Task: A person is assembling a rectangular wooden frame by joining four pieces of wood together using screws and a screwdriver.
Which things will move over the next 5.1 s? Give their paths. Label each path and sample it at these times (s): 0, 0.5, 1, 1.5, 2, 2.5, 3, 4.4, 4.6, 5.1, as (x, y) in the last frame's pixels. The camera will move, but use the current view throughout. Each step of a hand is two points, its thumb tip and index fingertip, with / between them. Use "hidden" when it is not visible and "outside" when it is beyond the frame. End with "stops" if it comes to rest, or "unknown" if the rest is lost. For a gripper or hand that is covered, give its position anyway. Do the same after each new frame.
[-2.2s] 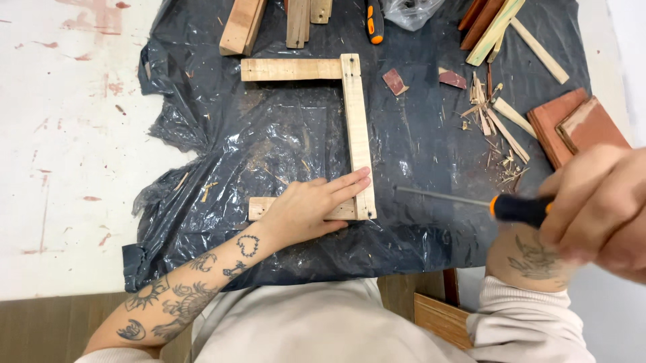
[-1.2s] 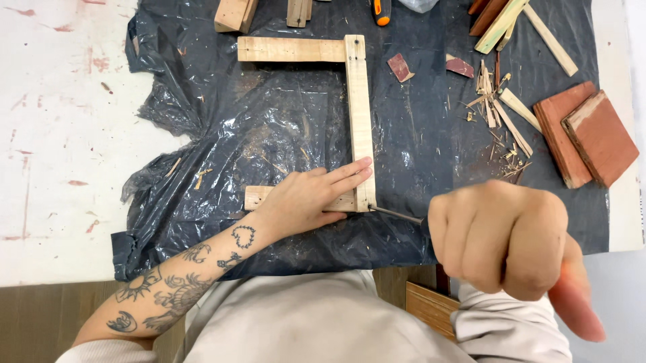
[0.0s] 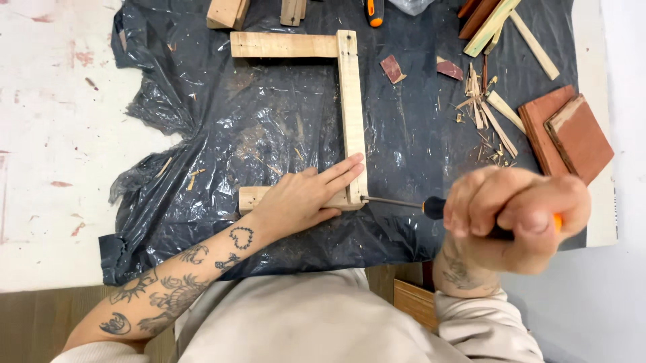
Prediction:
U-shaped pale wooden frame: (353, 118) (353, 115) (357, 120) (371, 98) (386, 122) (388, 122) (388, 126) (365, 117) (360, 118) (357, 116)
long screwdriver with black and orange handle: (444, 210) (441, 206) (498, 202) (444, 142) (458, 149) (459, 148) (462, 155) (427, 139) (476, 170) (445, 219)
left hand: (339, 212)/(363, 165) (336, 213)/(324, 190) (339, 214)/(330, 198) (355, 224)/(347, 179) (349, 226)/(345, 173) (326, 206)/(341, 169) (298, 214)/(329, 174) (347, 211)/(327, 178) (341, 211)/(324, 180) (344, 209)/(319, 184)
right hand: (532, 209)/(521, 223) (523, 235)/(508, 226) outside/(612, 241) (380, 122)/(356, 113) (380, 131)/(371, 112) (385, 128)/(373, 108) (387, 126)/(379, 114) (371, 143)/(356, 133) (406, 160)/(407, 155) (612, 293)/(545, 258)

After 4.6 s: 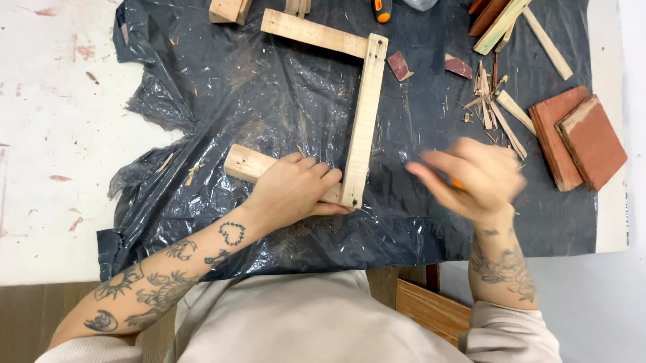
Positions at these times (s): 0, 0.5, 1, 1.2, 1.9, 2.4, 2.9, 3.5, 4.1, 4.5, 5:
long screwdriver with black and orange handle: (485, 176) (452, 228) (446, 199) (439, 180) (423, 178) (423, 199) (412, 212) (418, 222) (411, 225) (428, 230) (437, 237)
left hand: (344, 215)/(328, 183) (347, 213)/(322, 186) (348, 213)/(316, 190) (349, 213)/(317, 190) (348, 214)/(313, 193) (347, 216)/(315, 193) (329, 209)/(354, 170) (328, 209)/(358, 156) (333, 210)/(360, 161) (338, 209)/(358, 163) (331, 208)/(359, 162)
right hand: (412, 165)/(413, 160) (630, 313)/(558, 273) (633, 206)/(560, 200) (601, 145)/(539, 162) (526, 133)/(495, 154) (532, 163)/(499, 180) (499, 223)/(467, 215) (487, 287)/(447, 264) (495, 325)/(452, 275) (519, 311)/(476, 287) (541, 331)/(498, 294)

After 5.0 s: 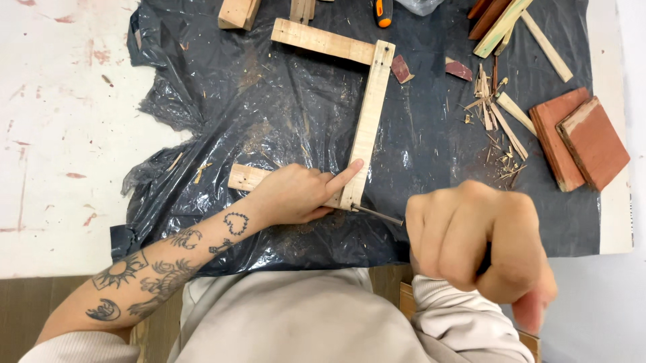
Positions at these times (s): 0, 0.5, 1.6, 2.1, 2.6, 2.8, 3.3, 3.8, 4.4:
long screwdriver with black and orange handle: (429, 232) (408, 217) (411, 237) (396, 254) (408, 227) (382, 209) (391, 217) (400, 216) (381, 224)
right hand: (525, 318)/(489, 287) (458, 265)/(460, 252) (492, 267)/(491, 267) outside/(483, 328) (582, 332)/(535, 259) (480, 260)/(473, 247) (501, 248)/(463, 259) (556, 292)/(515, 230) (496, 298)/(461, 283)

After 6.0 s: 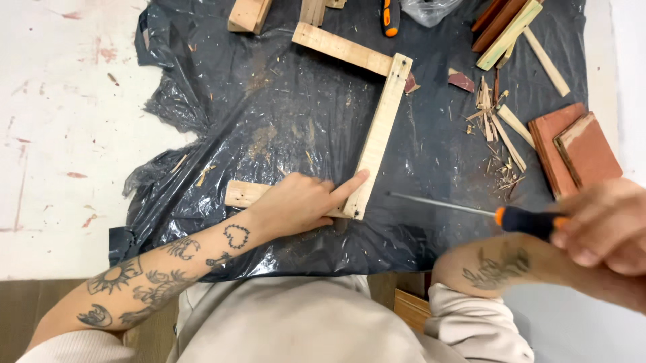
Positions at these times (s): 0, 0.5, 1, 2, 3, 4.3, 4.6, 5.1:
U-shaped pale wooden frame: (380, 134) (405, 119) (404, 120) (408, 146) (375, 126) (381, 129) (380, 129) (377, 133)
long screwdriver with black and orange handle: (510, 218) (465, 142) (462, 143) (460, 240) (438, 214) (435, 189) (426, 154) (409, 142)
left hand: (336, 223)/(365, 172) (349, 152)/(365, 138) (346, 152)/(365, 130) (369, 232)/(366, 203) (341, 210)/(353, 185) (340, 214)/(336, 188) (341, 213)/(335, 185) (317, 60)/(324, 28)
right hand: outside/(616, 226) (403, 130)/(385, 91) (399, 117)/(390, 99) (382, 246)/(382, 181) (368, 214)/(355, 175) (370, 179)/(367, 151) (366, 131)/(384, 100) (372, 114)/(397, 72)

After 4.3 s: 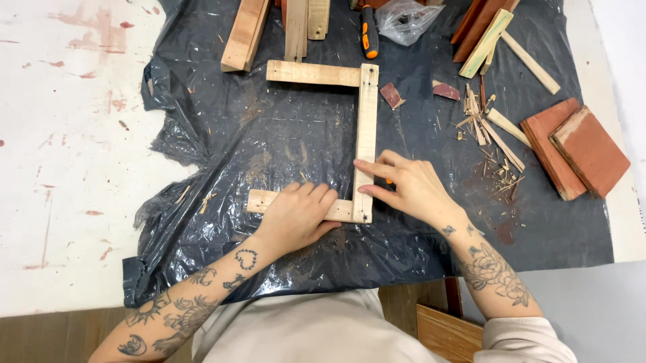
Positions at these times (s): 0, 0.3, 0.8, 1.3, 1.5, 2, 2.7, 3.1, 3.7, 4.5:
long screwdriver with black and orange handle: (424, 194) (413, 161) (397, 151) (399, 157) (398, 157) (397, 156) (478, 70) (475, 134) (450, 167) (436, 174)
left hand: (337, 226)/(330, 201) (338, 225)/(329, 199) (303, 85)/(306, 56) (288, 75)/(290, 65) (314, 93)/(289, 68) (314, 75)/(292, 67) (345, 91)/(331, 77) (345, 94)/(330, 74) (347, 87)/(333, 66) (343, 231)/(344, 200)
right hand: (360, 190)/(355, 163) (352, 144)/(367, 115) (357, 128)/(377, 88) (358, 134)/(375, 94) (359, 134)/(375, 98) (357, 132)/(376, 97) outside (411, 100)/(396, 106) (384, 166)/(371, 166) (376, 177)/(367, 172)

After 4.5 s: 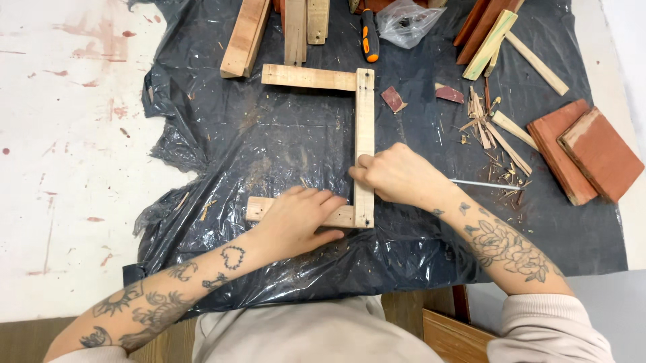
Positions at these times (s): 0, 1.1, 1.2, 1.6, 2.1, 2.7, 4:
long screwdriver with black and orange handle: (436, 179) (476, 212) (469, 211) (486, 188) (418, 113) (396, 102) (400, 107)
left hand: (341, 237)/(343, 206) (350, 231)/(356, 183) (351, 229)/(360, 186) stops
right hand: (375, 182)/(366, 177) (469, 183)/(473, 174) (472, 188)/(475, 177) (622, 210)/(579, 195) (473, 38)/(464, 30) (409, 23)/(414, 14) (428, 40)/(435, 23)

